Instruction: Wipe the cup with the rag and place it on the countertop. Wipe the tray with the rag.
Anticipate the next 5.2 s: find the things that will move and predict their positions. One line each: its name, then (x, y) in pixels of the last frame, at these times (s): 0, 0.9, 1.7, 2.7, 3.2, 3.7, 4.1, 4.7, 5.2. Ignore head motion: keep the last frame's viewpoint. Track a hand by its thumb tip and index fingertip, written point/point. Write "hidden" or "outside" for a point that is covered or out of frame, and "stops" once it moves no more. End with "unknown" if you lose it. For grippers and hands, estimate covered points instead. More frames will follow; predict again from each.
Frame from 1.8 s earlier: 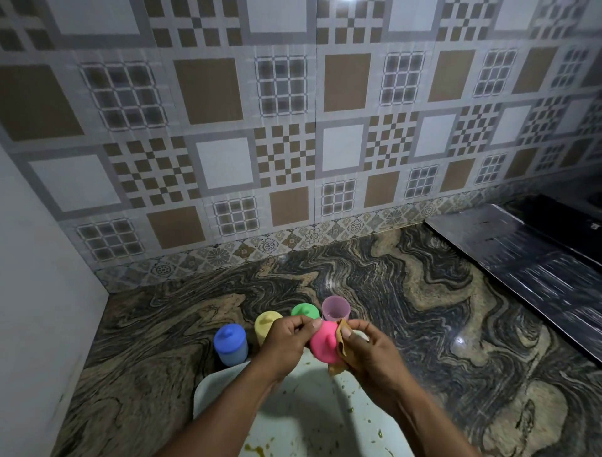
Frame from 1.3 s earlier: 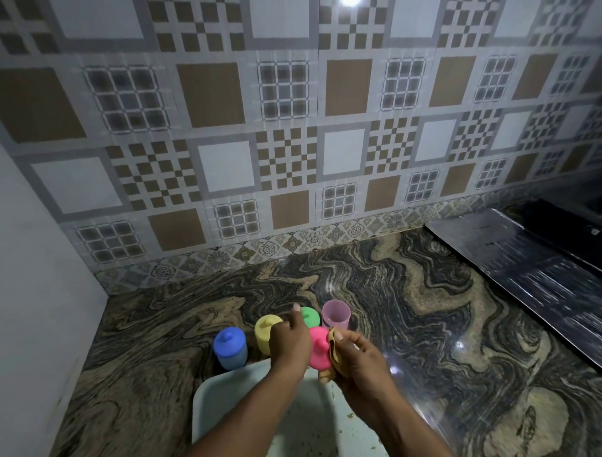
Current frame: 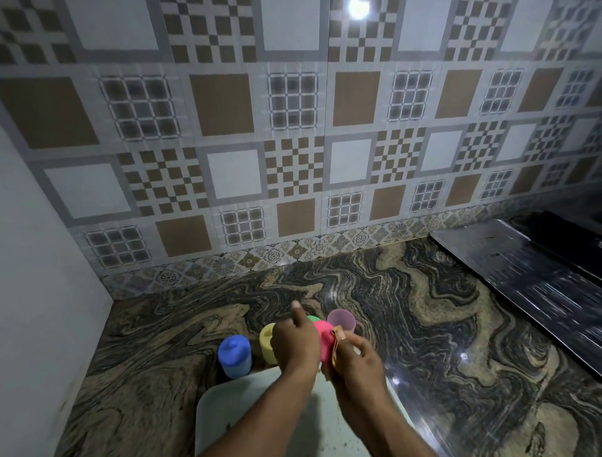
yellow-brown rag: (336, 348) (332, 343) (333, 336) (352, 352) (372, 339) (372, 346) (376, 356) (319, 404) (215, 427)
pink cup lid: (325, 340) (320, 335) (322, 332) (336, 345) (345, 312) (345, 319) stops
left hand: (293, 301)/(306, 329) (292, 302)/(309, 325) (302, 293)/(312, 317) (338, 337)/(335, 328) (345, 308)/(342, 304) (347, 318)/(342, 314) (347, 318)/(343, 310) (251, 353)/(250, 358) outside
right hand: (333, 334)/(328, 342) (331, 328)/(328, 337) (333, 323)/(332, 332) (357, 338)/(353, 342) (382, 328)/(376, 327) (381, 334)/(373, 334) (380, 338)/(369, 343) (329, 397)/(319, 399) (239, 422)/(228, 407)

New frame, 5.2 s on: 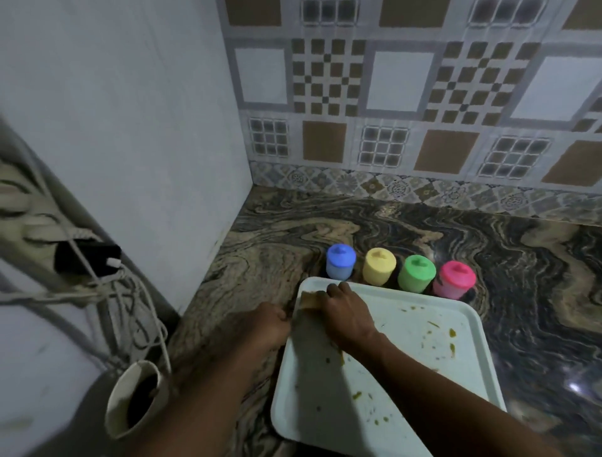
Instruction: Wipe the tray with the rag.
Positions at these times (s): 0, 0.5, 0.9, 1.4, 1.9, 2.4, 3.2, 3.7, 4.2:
yellow-brown rag: (311, 305) (294, 379) (324, 284) (316, 425) (331, 411) (373, 327) (403, 411) (440, 326) (464, 345)
left hand: (288, 320)/(285, 331) (290, 309)/(287, 316) (293, 319)/(289, 328) (292, 318)/(289, 329) (294, 324)/(288, 337) (295, 328)/(285, 331) (295, 330)/(281, 331) (396, 371)/(376, 334) (395, 371)/(375, 336)
right hand: (331, 311)/(324, 296) (306, 404)/(298, 385) (345, 301)/(328, 287) (332, 420)/(308, 404) outside/(331, 436) (385, 351)/(372, 341) outside/(401, 432) (448, 343)/(440, 338) (498, 371)/(468, 342)

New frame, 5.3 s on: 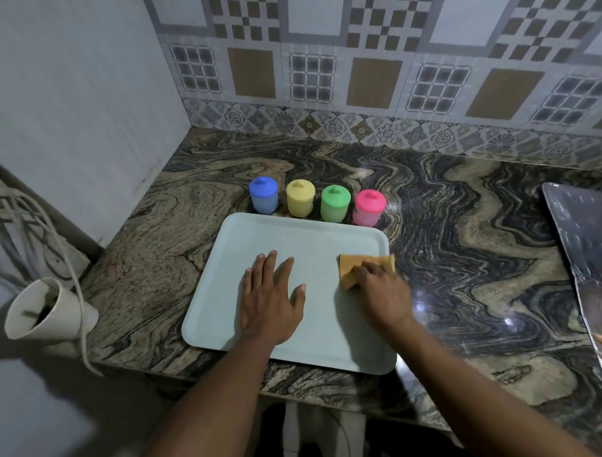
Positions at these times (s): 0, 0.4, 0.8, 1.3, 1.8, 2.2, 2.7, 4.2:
yellow-brown rag: (361, 268) (372, 326) (365, 287) (185, 333) (225, 231) (207, 333) (253, 244) (310, 262)
left hand: (299, 285)/(288, 258) (301, 285)/(290, 258) (208, 278)/(199, 281) (199, 292)/(195, 297) (197, 291)/(191, 301) (195, 295)/(191, 298) (251, 306)/(245, 272) (198, 298)/(197, 291)
right hand: (367, 284)/(362, 275) (381, 326)/(366, 323) (376, 295)/(373, 297) (195, 348)/(196, 340) (239, 241)/(233, 234) (208, 364)/(210, 347) (269, 261)/(256, 247) (309, 286)/(315, 278)

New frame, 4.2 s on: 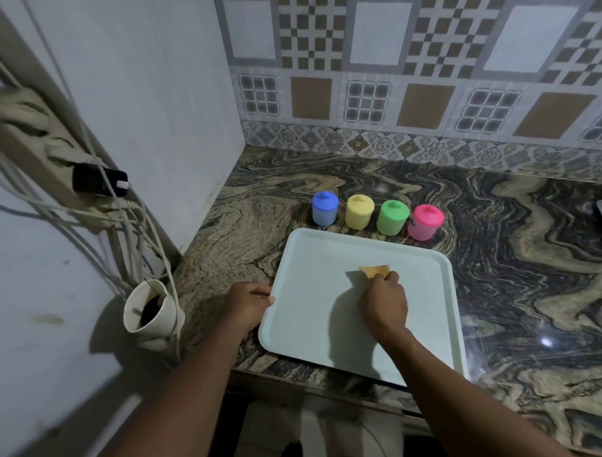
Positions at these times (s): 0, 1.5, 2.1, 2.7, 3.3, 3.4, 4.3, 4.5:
yellow-brown rag: (375, 271) (295, 262) (276, 274) (267, 313) (290, 356) (304, 353) (465, 256) (440, 281)
left hand: (272, 302)/(273, 296) (272, 303)/(273, 297) (262, 313)/(265, 302) (289, 254)/(281, 255) (284, 279)/(281, 261) (284, 280)/(281, 261) (372, 309)/(365, 276) (393, 324)/(378, 284)
right hand: (377, 294)/(379, 286) (310, 271)/(301, 258) (286, 295)/(279, 283) (264, 338)/(264, 329) (297, 392)/(279, 373) (312, 397)/(298, 383) (478, 272)/(467, 263) (443, 302)/(430, 290)

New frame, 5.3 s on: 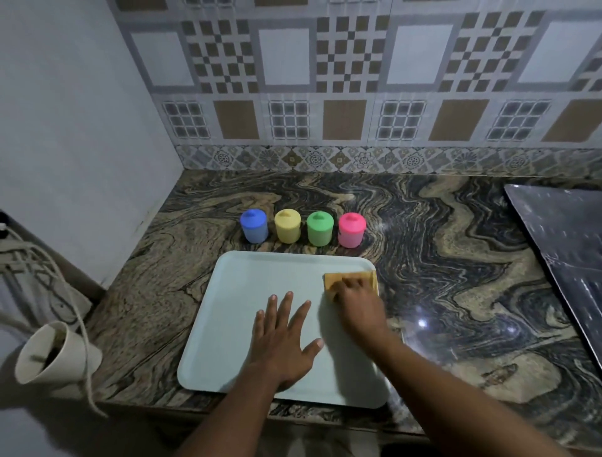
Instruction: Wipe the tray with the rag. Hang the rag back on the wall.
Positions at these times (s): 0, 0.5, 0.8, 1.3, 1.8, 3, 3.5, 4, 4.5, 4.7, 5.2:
yellow-brown rag: (349, 281) (349, 310) (305, 260) (239, 235) (172, 157) outside outside outside outside stops
left hand: (319, 337)/(305, 297) (323, 311)/(311, 286) (309, 292)/(300, 271) (188, 214)/(194, 212) (102, 136)/(100, 144) outside outside outside (1, 94)/outside (116, 119)/(96, 77) (247, 207)/(246, 182)
right hand: (343, 298)/(340, 293) (362, 307)/(353, 304) (313, 255)/(306, 256) (250, 221)/(249, 227) (172, 134)/(172, 145) outside outside outside (49, 57)/(57, 59) (167, 81)/(161, 85) (301, 183)/(297, 188)

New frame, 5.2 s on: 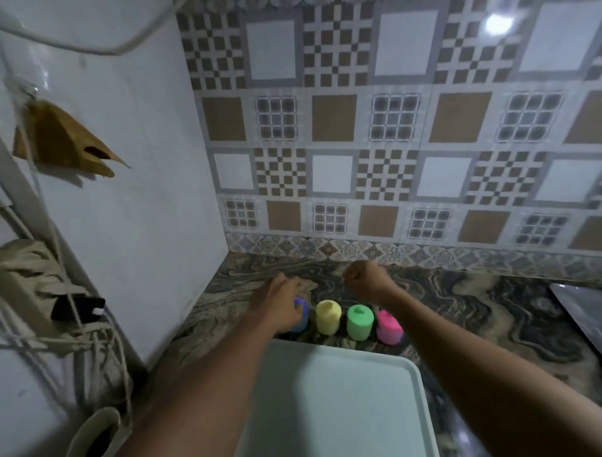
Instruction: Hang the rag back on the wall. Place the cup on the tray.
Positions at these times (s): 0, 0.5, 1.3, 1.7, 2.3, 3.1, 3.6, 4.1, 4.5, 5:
pink cup lid: (389, 320) (389, 320) (389, 320) (389, 320) (389, 320) (384, 325) (390, 362) (395, 369) (397, 382) (391, 348)
translucent pink cup: (388, 334) (388, 334) (388, 334) (388, 334) (388, 334) (386, 340) (391, 377) (391, 385) (393, 396) (388, 363)
blue lidded cup: (300, 315) (299, 310) (283, 326) (280, 352) (276, 355) (276, 355) (276, 355) (276, 355) (272, 365) (279, 340)
yellow lidded cup: (327, 317) (321, 312) (307, 329) (303, 348) (311, 332) (311, 332) (311, 332) (312, 373) (313, 408) (315, 363)
green lidded cup: (359, 322) (359, 322) (359, 322) (359, 322) (359, 322) (365, 327) (365, 362) (360, 368) (355, 378) (353, 347)
pale green plastic tray: (339, 403) (339, 403) (339, 403) (339, 403) (339, 403) (339, 403) (339, 403) (339, 403) (329, 436) (332, 398)
left hand: (300, 302)/(298, 278) (300, 325)/(301, 288) (289, 345)/(283, 313) (281, 377)/(284, 344) (338, 329)/(334, 296) (365, 348)/(364, 314) (357, 380)/(366, 349) (355, 389)/(360, 337) outside/(325, 442) outside/(322, 420)
right hand: (350, 284)/(345, 287) (324, 328)/(324, 298) (305, 348)/(319, 321) (306, 373)/(318, 336) (375, 318)/(387, 298) (376, 339)/(380, 319) (380, 385)/(386, 348) (382, 386)/(395, 346) outside/(371, 449) outside/(363, 434)

